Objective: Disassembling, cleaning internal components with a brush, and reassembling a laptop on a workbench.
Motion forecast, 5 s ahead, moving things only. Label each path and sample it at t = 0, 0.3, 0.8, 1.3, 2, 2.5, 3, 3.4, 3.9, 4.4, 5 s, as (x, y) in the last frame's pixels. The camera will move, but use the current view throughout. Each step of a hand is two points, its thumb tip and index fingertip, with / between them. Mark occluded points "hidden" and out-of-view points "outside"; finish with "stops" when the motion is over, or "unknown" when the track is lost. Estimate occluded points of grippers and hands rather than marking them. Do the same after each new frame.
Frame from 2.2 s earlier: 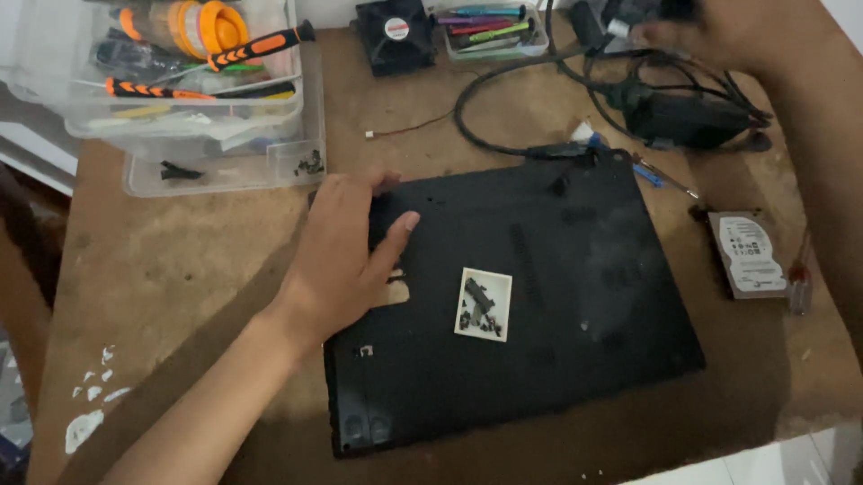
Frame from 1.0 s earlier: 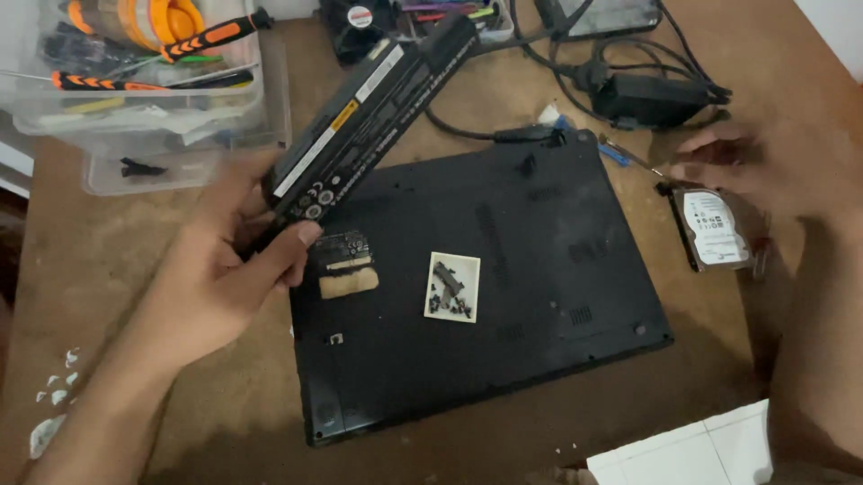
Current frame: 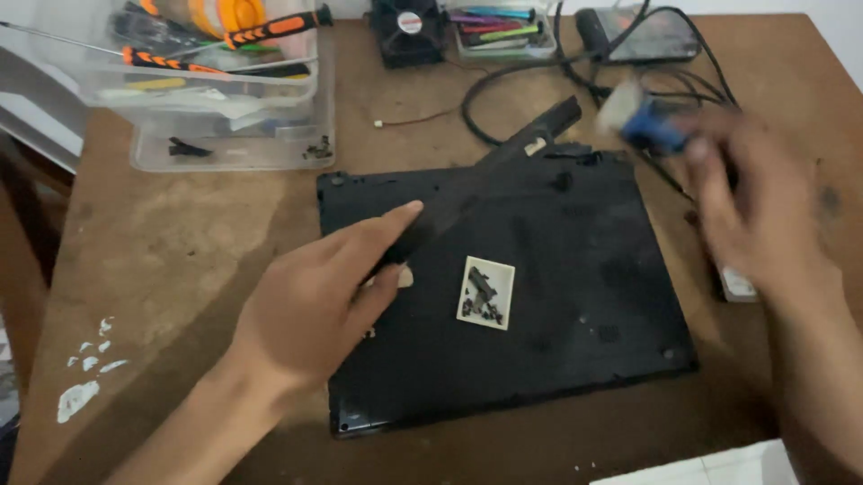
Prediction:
black laptop battery: (479, 182) (485, 168) (460, 153) (460, 134) (443, 122) (443, 119) (475, 112) (521, 135) (566, 100) (492, 128) (480, 127)
small blue brush: (654, 128) (494, 228) (612, 95) (578, 101) (482, 185) (442, 305) (474, 266) (522, 198) (515, 189) (701, 97) (658, 213)
left hand: (398, 271)/(414, 207) (394, 265)/(414, 203) (370, 246)/(390, 195) (391, 211)/(401, 164) (412, 122)/(417, 74) (403, 117)/(430, 85) (409, 130)/(443, 103) (437, 162)/(482, 143) (449, 199)/(474, 154) (409, 207)/(413, 132) (418, 178)/(424, 109)
right hand: (705, 147)/(677, 126) (587, 212)/(513, 228) (671, 142)/(648, 110) (611, 133)/(607, 115) (520, 210)/(506, 193) (490, 324)/(461, 293) (522, 282)/(593, 300) (576, 245)/(663, 281) (550, 180)/(658, 262) (690, 83)/(695, 49) (591, 151)/(569, 157)

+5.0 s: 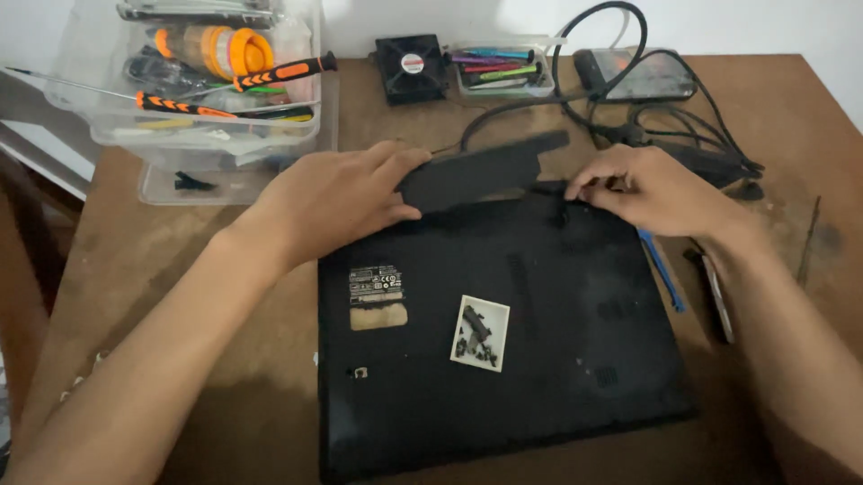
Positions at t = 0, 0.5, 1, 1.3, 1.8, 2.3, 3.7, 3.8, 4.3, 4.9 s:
black laptop battery: (475, 175) (497, 187) (498, 196) (498, 201) (494, 211) (482, 212) (474, 210) stops
small white screw tray: (480, 333) (480, 333) (480, 333) (480, 333) (480, 333) (480, 333) (500, 335) (501, 335) (505, 335) (508, 331)
left hand: (415, 218)/(422, 152) (446, 213)/(456, 167) (435, 199)/(457, 177) (415, 188)/(433, 186) (412, 262)/(363, 195) (417, 261)/(367, 207) (514, 375)/(511, 311) (506, 366)/(510, 307) (515, 389)/(503, 301) (506, 374)/(497, 328)
right hand: (588, 193)/(566, 197) (595, 158)/(560, 154) (580, 190)/(554, 172) (584, 192)/(557, 175) (582, 239)/(569, 175) (581, 235)/(571, 184) (696, 234)/(689, 218) (683, 219)/(682, 209) (540, 297)/(538, 299) (698, 247)/(684, 249)

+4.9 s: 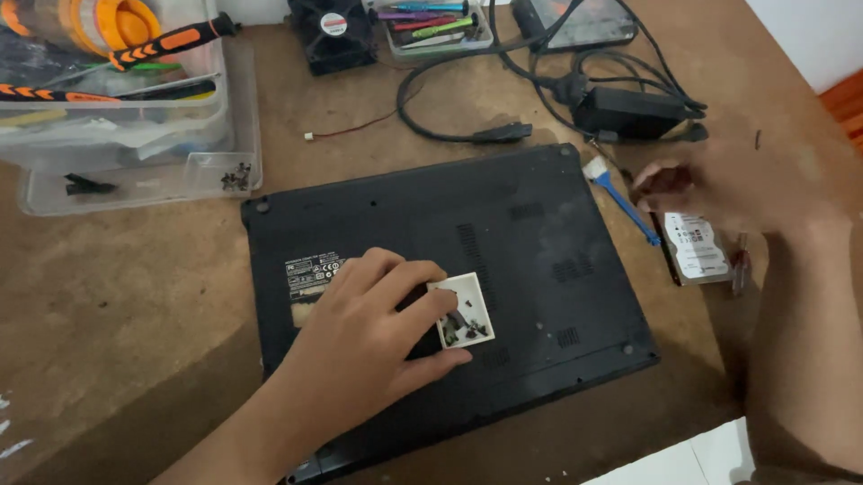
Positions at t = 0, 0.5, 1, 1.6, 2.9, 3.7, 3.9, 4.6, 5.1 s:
thin black precision screwdriver: (626, 175) (627, 148) (553, 231) (501, 251) (539, 252) (537, 284) (539, 287) (424, 303) (438, 314)
left hand: (465, 354)/(449, 308) (465, 357)/(448, 294) (469, 357)/(453, 293) (466, 357)/(452, 289) (471, 307)/(468, 293) (458, 286)/(430, 312) (462, 288)/(431, 312) (424, 359)/(422, 348) (437, 351)/(432, 338)
right hand: (649, 198)/(636, 201) (643, 172)/(646, 147) (527, 257)/(534, 245) (490, 284)/(497, 265) (515, 271)/(534, 254) (509, 301)/(516, 280) (509, 301)/(515, 285) (441, 339)/(433, 263) (472, 341)/(448, 257)

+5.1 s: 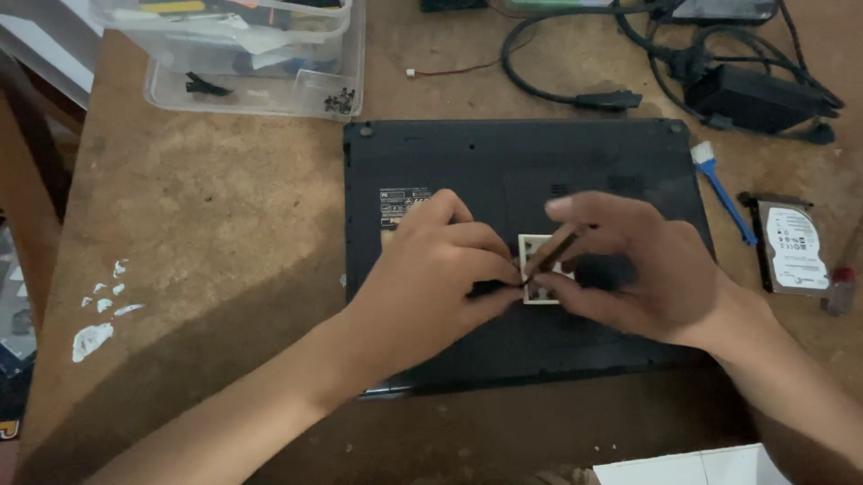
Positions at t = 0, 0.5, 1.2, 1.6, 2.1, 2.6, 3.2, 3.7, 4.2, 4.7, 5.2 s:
thin black precision screwdriver: (553, 252) (585, 242) hidden hidden (582, 373) hidden hidden hidden hidden hidden hidden
left hand: (525, 297)/(521, 284) (537, 290)/(535, 275) (562, 372)/(555, 366) (536, 388)/(527, 363) (502, 403)/(503, 311) (467, 301)/(468, 262) (465, 296)/(468, 264) (478, 325)/(470, 261) stops
right hand: (558, 296)/(564, 202) (577, 281)/(588, 193) (588, 379)/(569, 369) (589, 395)/(554, 380) (599, 382)/(574, 372) (599, 383)/(572, 359) (592, 410)/(560, 392) (570, 410)/(570, 386) (586, 408)/(573, 388) (556, 395)/(569, 370) (558, 406)/(570, 394)

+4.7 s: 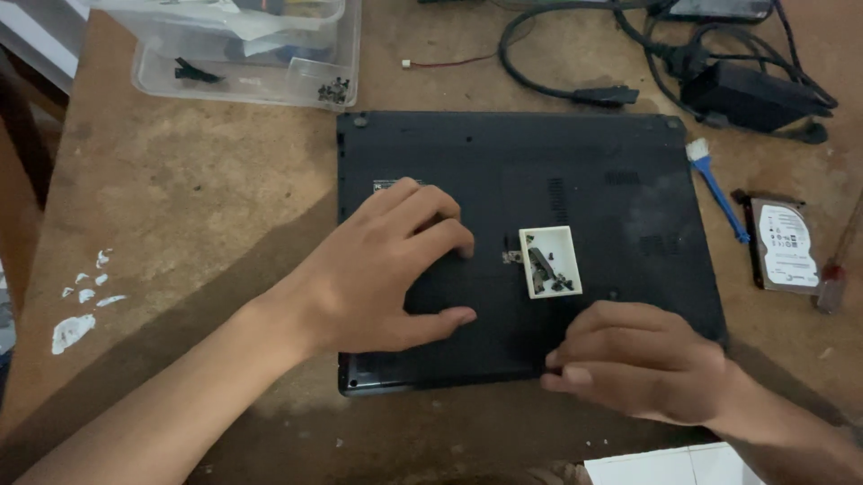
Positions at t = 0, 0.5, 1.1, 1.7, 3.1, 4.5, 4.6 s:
left hand: (471, 317)/(468, 250) (473, 315)/(468, 251) (473, 314)/(470, 252) (476, 310)/(468, 250) (478, 304)/(471, 251) (569, 308)/(569, 225) (568, 310)/(563, 227)
right hand: (550, 389)/(563, 362) (551, 400)/(564, 387) (590, 404)/(577, 394) (580, 400)/(559, 393) (576, 398)/(577, 390) (637, 223)/(687, 156) (625, 237)/(668, 172)

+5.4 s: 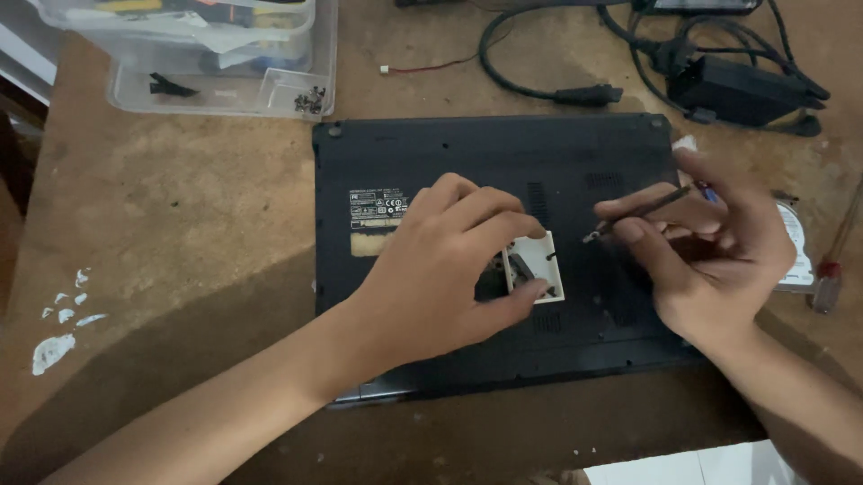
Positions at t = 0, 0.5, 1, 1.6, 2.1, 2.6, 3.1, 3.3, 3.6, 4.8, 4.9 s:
thin black precision screwdriver: (636, 214) (660, 211) (675, 238) (692, 310) (667, 329) (685, 350) (677, 352) (679, 347) (675, 330) (664, 336) (661, 330)
left hand: (544, 288)/(544, 231) (555, 268)/(557, 250) (565, 271)/(562, 256) (616, 339)/(615, 327) (613, 340)/(599, 329) (627, 336)/(600, 352) (638, 357)/(614, 353) (636, 343)/(608, 349) (618, 338)/(587, 333) (529, 328)/(517, 216) (527, 326)/(524, 211)
right hand: (628, 218)/(679, 152) (643, 217)/(705, 155) (656, 243)/(740, 185) (688, 338)/(709, 288) (688, 349)/(676, 310) (712, 366)/(700, 333) (713, 370)/(691, 344) (721, 365)/(700, 336) (706, 352)/(688, 327) (664, 360)/(694, 334) (647, 358)/(681, 326)

